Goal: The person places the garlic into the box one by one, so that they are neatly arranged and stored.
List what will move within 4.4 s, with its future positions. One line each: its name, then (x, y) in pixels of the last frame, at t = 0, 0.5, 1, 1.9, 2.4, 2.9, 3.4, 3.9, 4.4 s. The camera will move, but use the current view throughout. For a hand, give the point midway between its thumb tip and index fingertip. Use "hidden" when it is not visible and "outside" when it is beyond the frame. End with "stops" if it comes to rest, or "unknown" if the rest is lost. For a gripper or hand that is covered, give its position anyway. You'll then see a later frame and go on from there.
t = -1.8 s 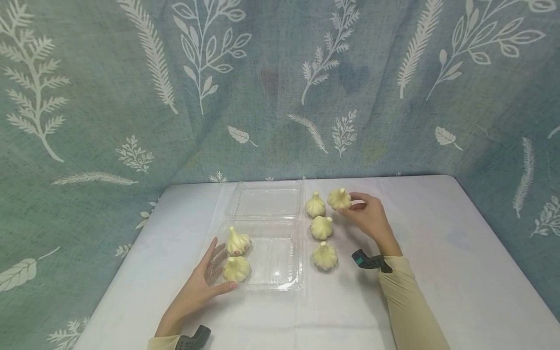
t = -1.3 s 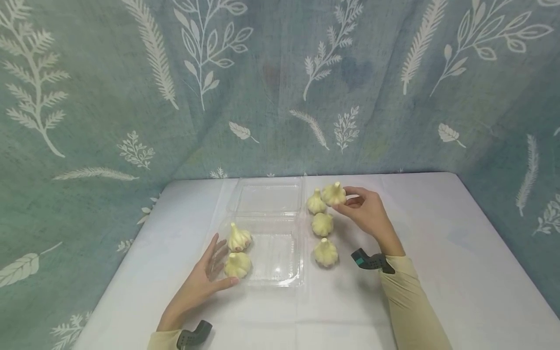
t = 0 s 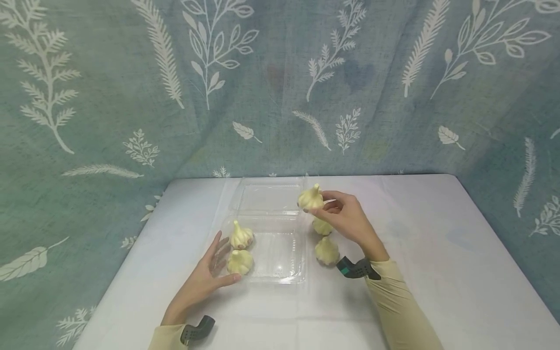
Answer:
white garlic bulb: (311, 199) (294, 205) (280, 210) (267, 226) (265, 232) (264, 234) stops
right hand: (303, 204) (286, 207) (273, 213) (259, 230) (256, 237) (257, 242) stops

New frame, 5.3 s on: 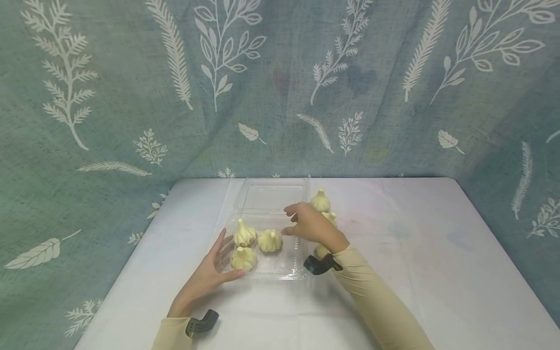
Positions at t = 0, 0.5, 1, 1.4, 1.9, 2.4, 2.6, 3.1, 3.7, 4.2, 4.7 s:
right hand: (273, 221) (288, 205) (315, 196) (326, 198) (328, 202) (329, 210) (328, 215) (322, 221) (319, 223) (319, 223) (321, 219)

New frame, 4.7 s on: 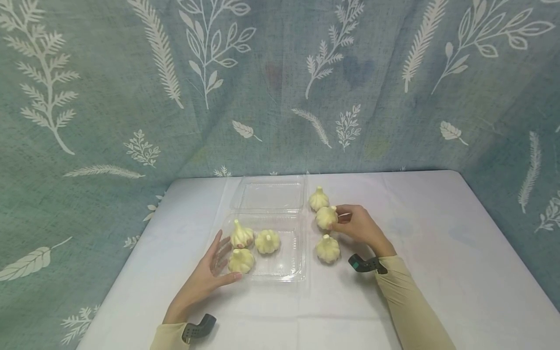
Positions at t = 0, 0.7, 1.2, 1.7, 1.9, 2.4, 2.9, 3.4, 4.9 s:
white garlic bulb: (326, 218) (327, 215) (326, 211) (325, 208) (323, 207) (317, 207) (311, 211) (304, 215) (287, 229)
right hand: (319, 218) (321, 215) (321, 212) (318, 209) (316, 209) (311, 209) (305, 212) (299, 216) (281, 230)

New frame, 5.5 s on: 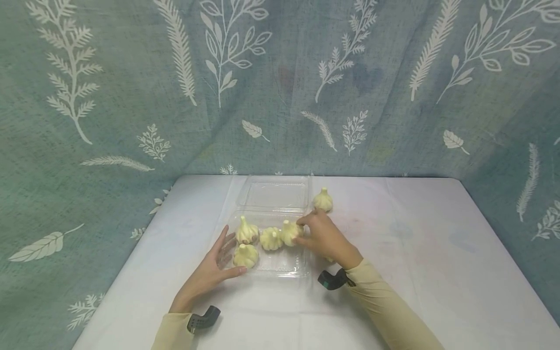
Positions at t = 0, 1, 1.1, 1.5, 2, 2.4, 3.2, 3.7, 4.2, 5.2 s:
right hand: (285, 234) (285, 244) (285, 244) (284, 243) (282, 237) (286, 225) (309, 204) (322, 203) (326, 217) (325, 239)

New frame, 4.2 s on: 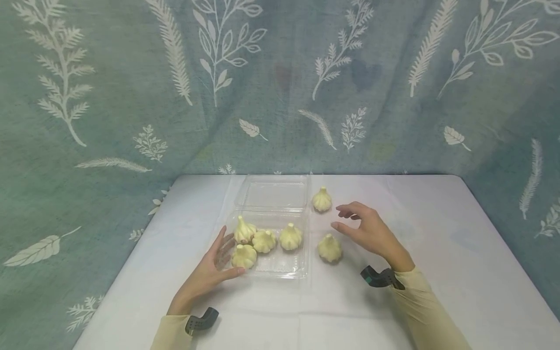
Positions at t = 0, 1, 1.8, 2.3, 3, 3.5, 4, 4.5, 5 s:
white garlic bulb: (330, 249) (330, 249) (328, 249) (329, 249) (329, 244) (327, 242) (322, 240) (313, 243) (304, 241)
right hand: (324, 217) (323, 239) (321, 249) (322, 249) (322, 244) (319, 241) (316, 239) (307, 243) (299, 242)

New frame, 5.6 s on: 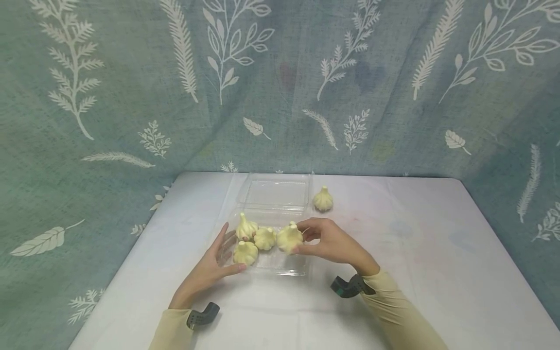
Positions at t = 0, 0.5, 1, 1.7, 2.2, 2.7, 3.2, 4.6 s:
white garlic bulb: (290, 239) (281, 241) (276, 248) (270, 253) (267, 255) stops
right hand: (284, 239) (275, 243) (270, 253) (269, 260) (265, 261) (262, 261) (259, 263) (283, 212)

